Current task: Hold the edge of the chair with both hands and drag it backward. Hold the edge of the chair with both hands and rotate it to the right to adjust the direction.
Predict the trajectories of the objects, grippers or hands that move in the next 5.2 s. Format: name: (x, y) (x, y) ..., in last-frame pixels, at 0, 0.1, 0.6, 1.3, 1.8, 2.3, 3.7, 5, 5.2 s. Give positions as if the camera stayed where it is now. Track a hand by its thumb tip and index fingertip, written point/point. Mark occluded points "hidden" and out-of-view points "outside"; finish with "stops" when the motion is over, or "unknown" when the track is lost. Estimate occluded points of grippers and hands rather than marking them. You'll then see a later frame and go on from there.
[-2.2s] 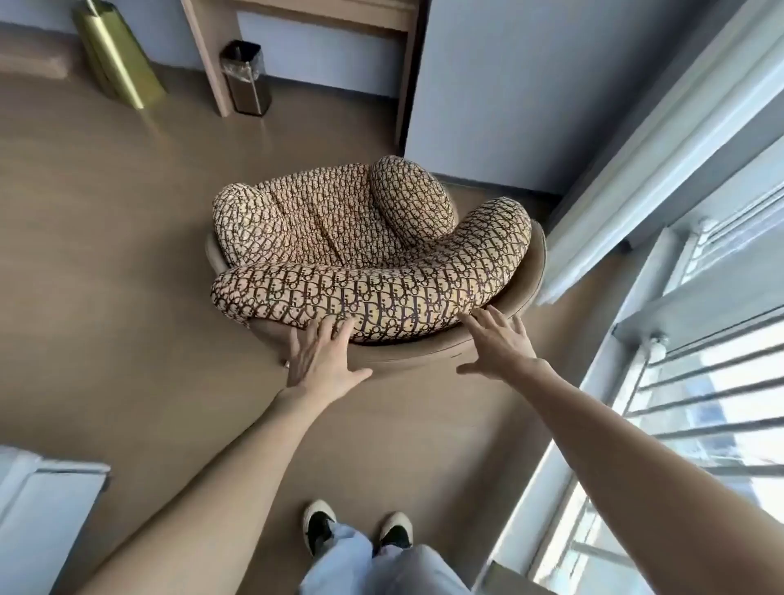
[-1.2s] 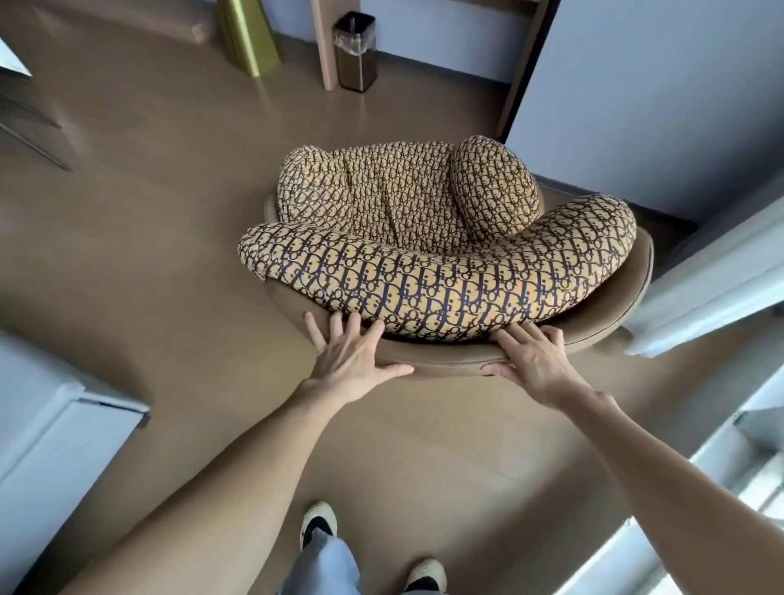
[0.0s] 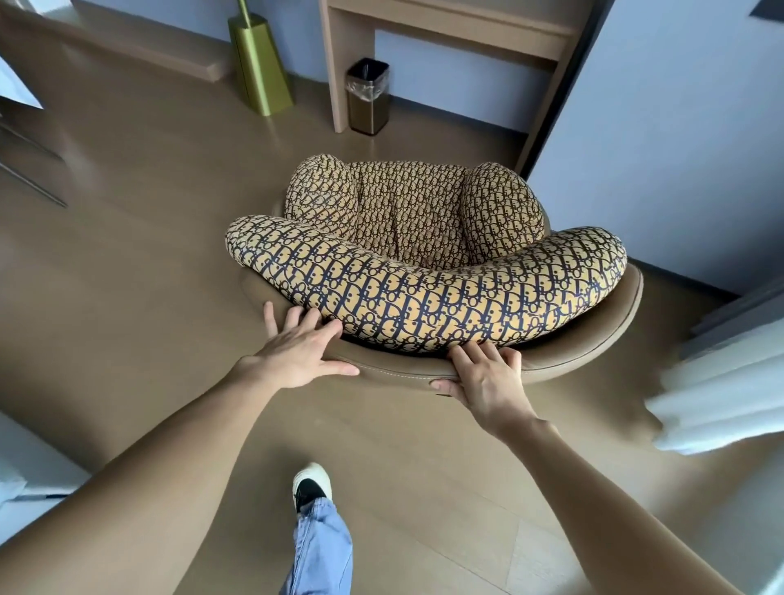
patterned swivel armchair: (429, 276) (429, 268) (426, 211) (419, 151) (406, 121) (391, 93) (353, 89) (327, 128) (322, 127)
left hand: (359, 368)/(334, 341) (358, 354)/(335, 328) (378, 283)/(356, 268) (380, 204)/(361, 200) (372, 169)/(356, 168) (330, 167)/(349, 147) (265, 89)/(285, 84) (310, 135)/(324, 129) (311, 133)/(324, 129)
right hand: (434, 379)/(460, 365) (431, 367)/(456, 354) (442, 290)/(463, 284) (432, 213)/(452, 215) (420, 177)/(439, 183) (346, 132)/(349, 125) (294, 135)/(317, 115) (309, 140)/(315, 135) (311, 142)/(321, 145)

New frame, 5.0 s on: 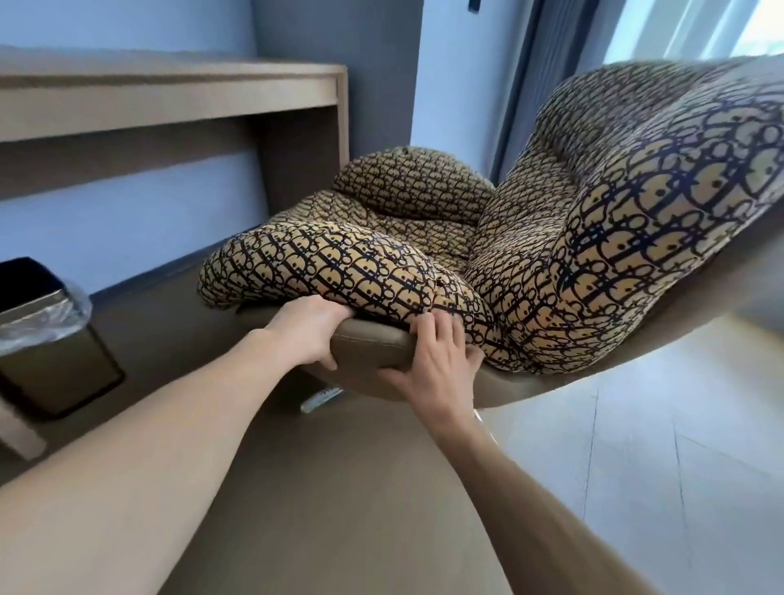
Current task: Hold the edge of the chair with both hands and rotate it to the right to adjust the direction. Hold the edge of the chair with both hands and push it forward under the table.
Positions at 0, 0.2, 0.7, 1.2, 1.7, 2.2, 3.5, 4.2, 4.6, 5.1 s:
patterned swivel armchair: (490, 258) (470, 271) (403, 282) (337, 294) (376, 284) (489, 149) (578, 70) (723, 18) outside (753, 37)
left hand: (337, 374)/(345, 332) (332, 371)/(345, 330) (288, 364)/(304, 332) (205, 388)/(226, 349) (204, 392)/(224, 348) (413, 196)/(419, 167) (735, 91)/(620, 95) outside/(739, 75) outside outside/(762, 33)
right hand: (377, 372)/(412, 329) (370, 373)/(422, 337) (329, 374)/(374, 347) (242, 400)/(296, 365) (298, 363)/(312, 353) (663, 107)/(638, 94) outside/(705, 34) outside/(762, 42) outside/(734, 42) (760, 68)/(706, 52)

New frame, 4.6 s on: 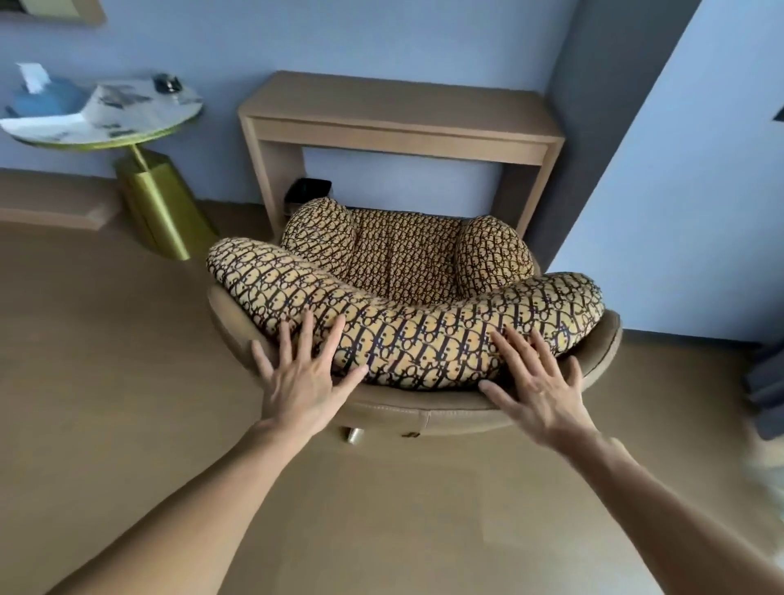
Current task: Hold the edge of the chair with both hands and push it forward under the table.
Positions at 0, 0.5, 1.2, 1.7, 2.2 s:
patterned swivel armchair: (407, 319) (419, 317) (412, 264) (412, 236) (418, 219)
left hand: (364, 363)/(339, 313) (371, 346)/(356, 306) (354, 277)/(347, 250) (365, 245)/(356, 225) (371, 233)/(360, 214)
right hand: (486, 378)/(499, 326) (498, 360)/(502, 319) (462, 298)/(473, 269) (464, 262)/(472, 238) (464, 248)/(472, 226)

